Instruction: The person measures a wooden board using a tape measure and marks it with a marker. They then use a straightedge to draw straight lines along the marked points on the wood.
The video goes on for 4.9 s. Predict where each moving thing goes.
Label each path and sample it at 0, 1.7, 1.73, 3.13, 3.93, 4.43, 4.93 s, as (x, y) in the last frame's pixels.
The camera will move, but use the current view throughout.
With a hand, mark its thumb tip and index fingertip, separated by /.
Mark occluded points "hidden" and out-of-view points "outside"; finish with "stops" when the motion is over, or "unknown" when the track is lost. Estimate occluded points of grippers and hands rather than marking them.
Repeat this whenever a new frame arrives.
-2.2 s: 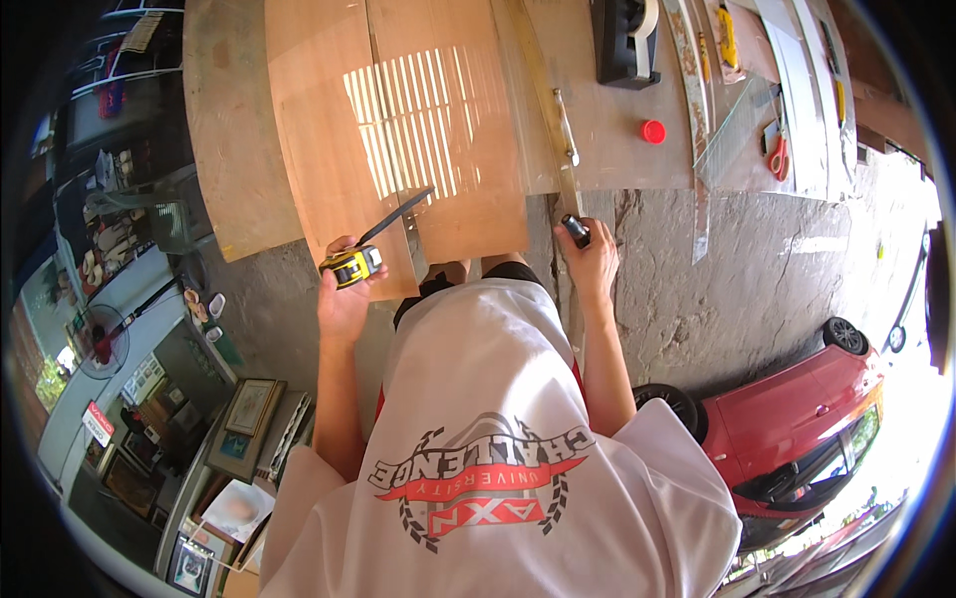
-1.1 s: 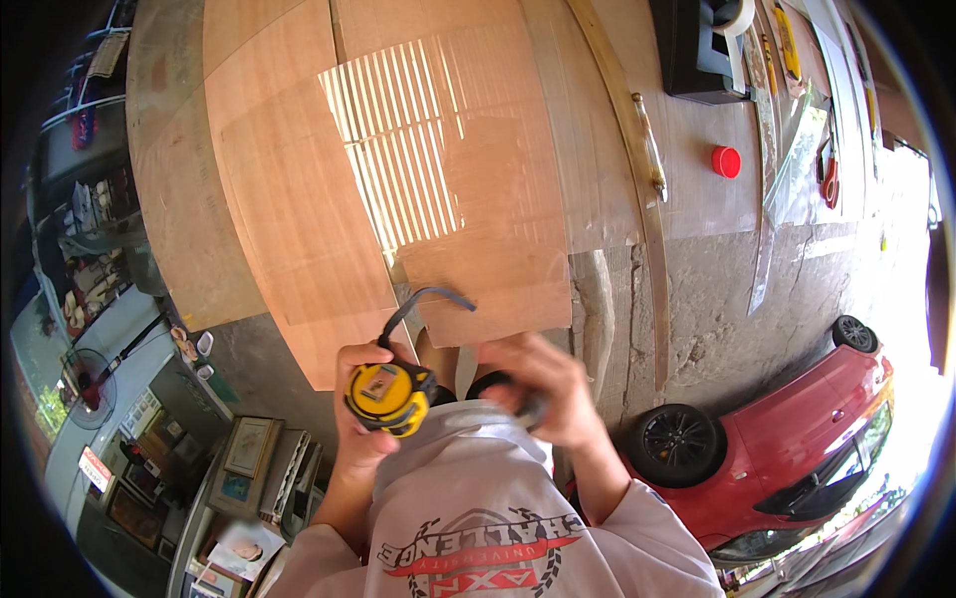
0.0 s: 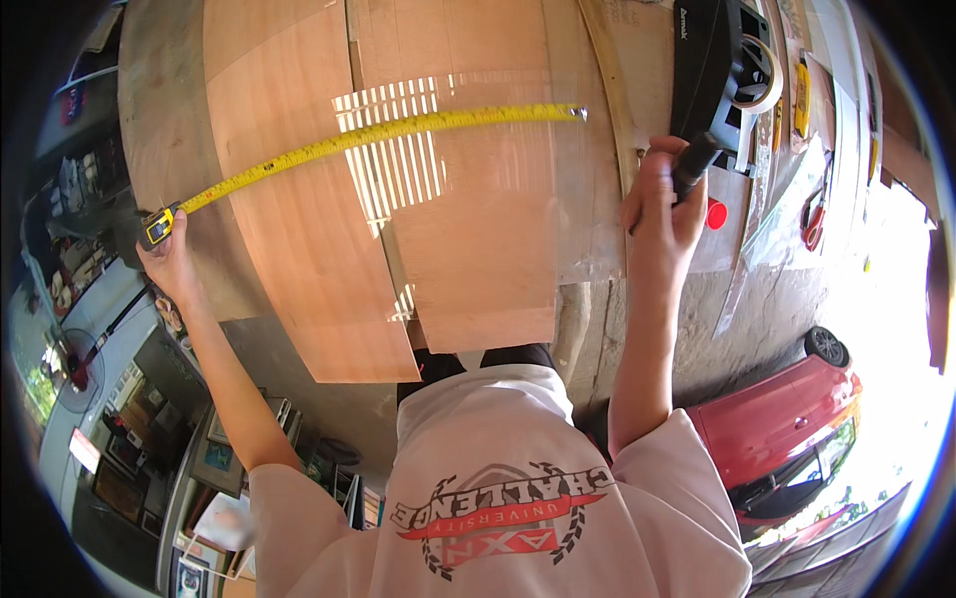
yellow and black tape measure: (158, 227) (178, 211) (179, 212) (201, 200) stops
black marker: (692, 167) (634, 217) (638, 218) (357, 183) (376, 152) stops
left hand: (177, 213)/(155, 219) (203, 190)/(173, 206) (203, 190)/(174, 206) (224, 181)/(186, 195) stops
right hand: (641, 157)/(644, 144) (654, 227)/(649, 165) (649, 226)/(654, 169) (318, 168)/(362, 127) (342, 138)/(350, 119) (342, 141)/(350, 129) (339, 144)/(348, 136)

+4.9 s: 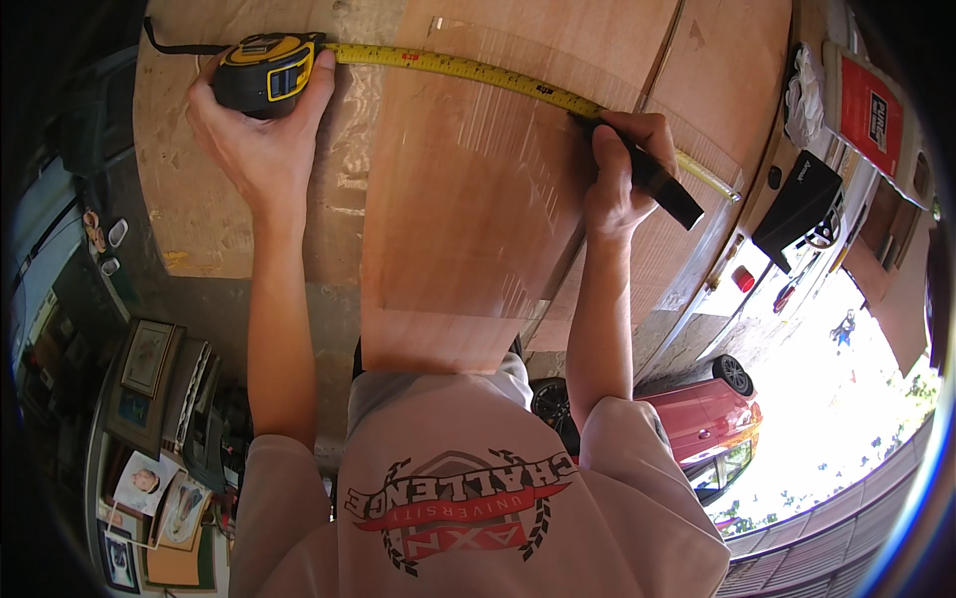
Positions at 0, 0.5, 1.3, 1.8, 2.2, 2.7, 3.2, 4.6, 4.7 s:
yellow and black tape measure: (266, 75) (267, 74) (269, 73) (269, 73) (270, 70) (269, 210) (264, 222) (268, 230) (269, 230)
black marker: (648, 172) (648, 172) (650, 174) (649, 175) (692, 181) (603, 367) (588, 323) (567, 303) (567, 303)
left hand: (333, 60)/(239, 58) (334, 61)/(239, 57) (332, 59)/(239, 56) (334, 61)/(239, 58) (328, 56)/(237, 62) (323, 191)/(244, 185) (312, 206)/(241, 203) (315, 211)/(244, 215) (316, 213)/(243, 214)
right hand: (600, 131)/(598, 122) (602, 130)/(601, 122) (602, 127)/(601, 122) (600, 126)/(606, 123) (685, 154)/(677, 136) (571, 359)/(583, 324) (561, 295)/(579, 275) (530, 271)/(542, 261) (530, 271)/(542, 261)

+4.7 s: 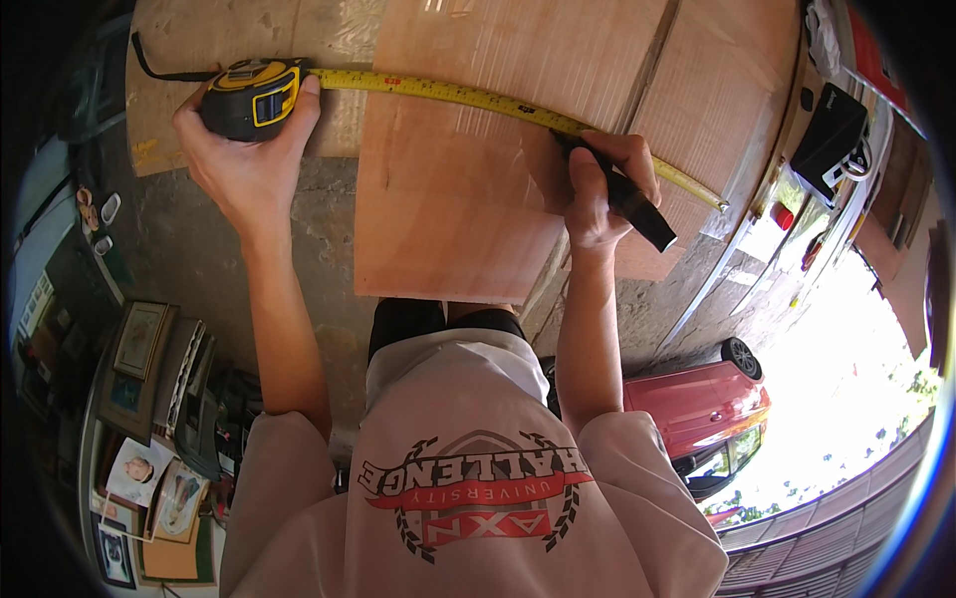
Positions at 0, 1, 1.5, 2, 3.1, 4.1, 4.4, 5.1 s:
yellow and black tape measure: (252, 100) (254, 99) (246, 99) (189, 154) (549, 217) (427, 114) outside hidden
black marker: (620, 191) (621, 194) (838, 421) (875, 340) outside (798, 53) (756, 107) (733, 135)
clear glass sheet: (559, 90) (559, 90) (559, 90) (559, 90) (594, 74) (667, 30) (601, 82) (625, 126)
left hand: (312, 81)/(226, 82) (317, 79)/(225, 81) (309, 78)/(227, 79) (243, 126)/(161, 127) (540, 204)/(569, 201) (366, 52)/(480, 102) outside unknown
right hand: (573, 151)/(587, 140) (577, 153)/(584, 142) (826, 445)/(860, 411) (896, 319)/(900, 282) outside (784, 48)/(819, 56) (734, 100)/(773, 112) (703, 145)/(758, 137)

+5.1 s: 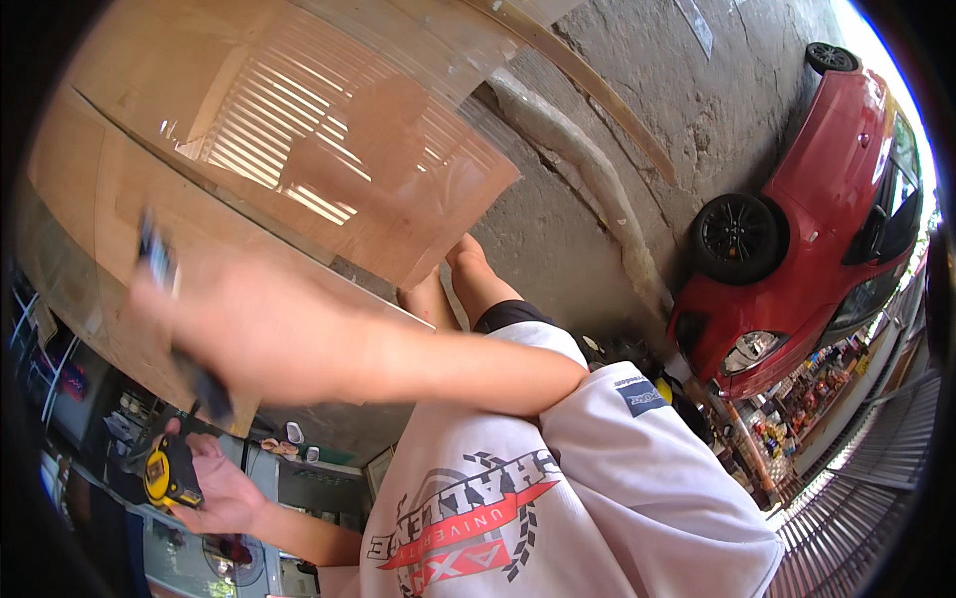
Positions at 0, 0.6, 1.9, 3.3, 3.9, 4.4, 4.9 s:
yellow and black tape measure: (172, 471) (211, 431) (248, 385) (201, 384) stops
black marker: (179, 321) (324, 328) (349, 326) outside (245, 117) (226, 190) (234, 191)
left hand: (168, 507)/(153, 435) (216, 424)/(183, 414) (271, 396)/(211, 369) (197, 353)/(189, 386) stops
right hand: (193, 345)/(168, 314) (299, 369)/(280, 321) (311, 354)/(309, 323) (251, 23)/outside (216, 142)/(209, 103) (214, 213)/(212, 202) (221, 213)/(220, 205)

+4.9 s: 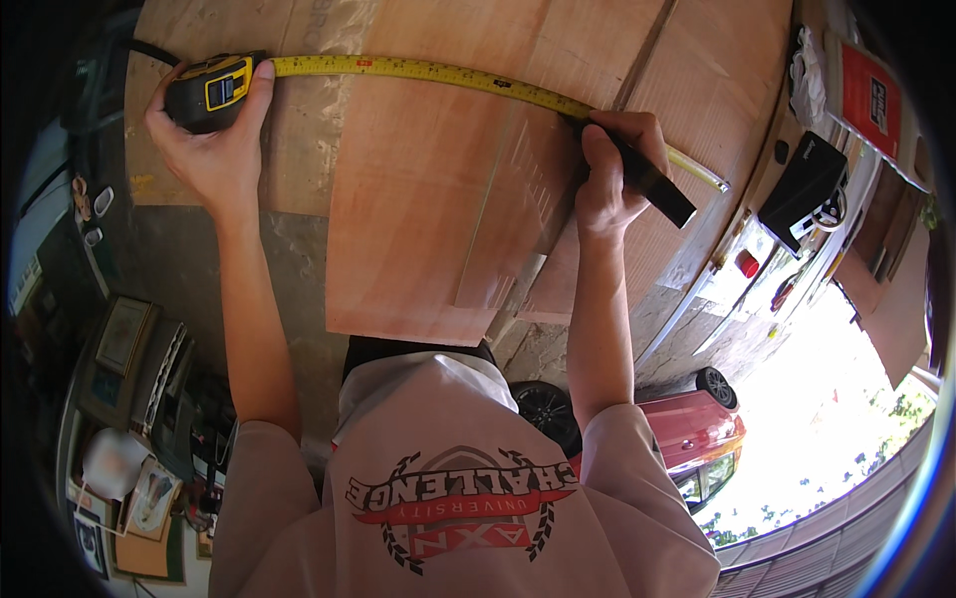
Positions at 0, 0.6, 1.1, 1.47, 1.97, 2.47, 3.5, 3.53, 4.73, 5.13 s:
yellow and black tape measure: (211, 93) (211, 92) (213, 93) (215, 92) (217, 91) (220, 220) (220, 220) (219, 221) (219, 212) (214, 212)
black marker: (639, 170) (639, 170) (640, 171) (639, 171) (685, 216) (599, 299) (576, 283) (574, 282) (575, 274) (696, 322)
left hand: (270, 62)/(186, 68) (271, 65)/(185, 70) (272, 65)/(188, 68) (274, 64)/(188, 67) (276, 65)/(191, 67) (265, 190)/(191, 195) (262, 190)/(191, 195) (263, 188)/(191, 193) (260, 182)/(189, 188) (255, 180)/(187, 188)
right hand: (593, 129)/(591, 118) (591, 128)/(590, 120) (592, 129)/(591, 120) (592, 129)/(590, 121) (661, 190)/(654, 173) (567, 265)/(584, 249) (533, 249)/(549, 237) (532, 247)/(549, 235) (533, 241)/(548, 230) (708, 330)/(711, 287)

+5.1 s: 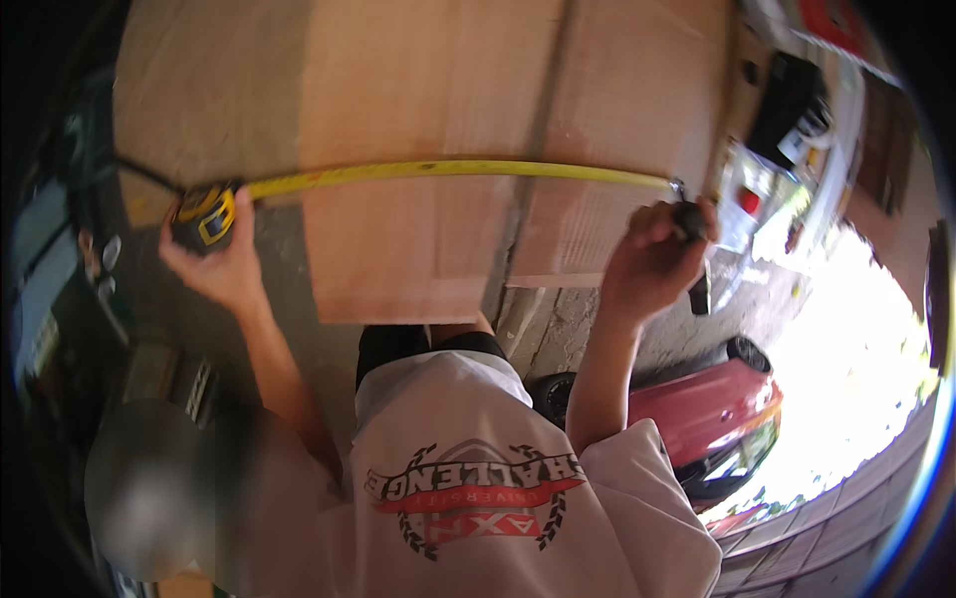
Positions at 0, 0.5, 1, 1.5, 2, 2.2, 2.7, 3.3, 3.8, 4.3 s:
yellow and black tape measure: (205, 218) (110, 198) (115, 102) (170, 36) stops
black marker: (695, 251) (719, 228) (738, 137) (750, 67) (663, 430) (693, 494) (676, 505) (595, 526) (714, 329) (757, 161)
small black marker cap: (750, 72) (750, 72) (750, 72) (703, 137) (571, 291) (553, 335) (565, 410) (505, 447) (664, 278) (768, 137)
clear glass sheet: (568, 149) (568, 149) (568, 149) (568, 149) (568, 149) (568, 149) (568, 149) (568, 149) (583, 170) (534, 85)
left hand: (239, 186)/(179, 201) (140, 161)/(103, 183) (153, 81)/(92, 97) (200, 71)/(143, 55) (602, 458)/(616, 390) (575, 525)/(606, 459) (579, 568)/(591, 517) (513, 588)/(516, 552) (500, 347)/(501, 319) (486, 248)/(478, 252)
right hand: (709, 255)/(703, 212) (731, 217)/(744, 213) (747, 144)/(765, 125) (753, 75)/(764, 54) (590, 471)/(697, 490) (641, 562)/(741, 526) (675, 569)/(680, 530) (586, 589)/(589, 541) (733, 349)/(707, 336) (757, 152)/(760, 169)

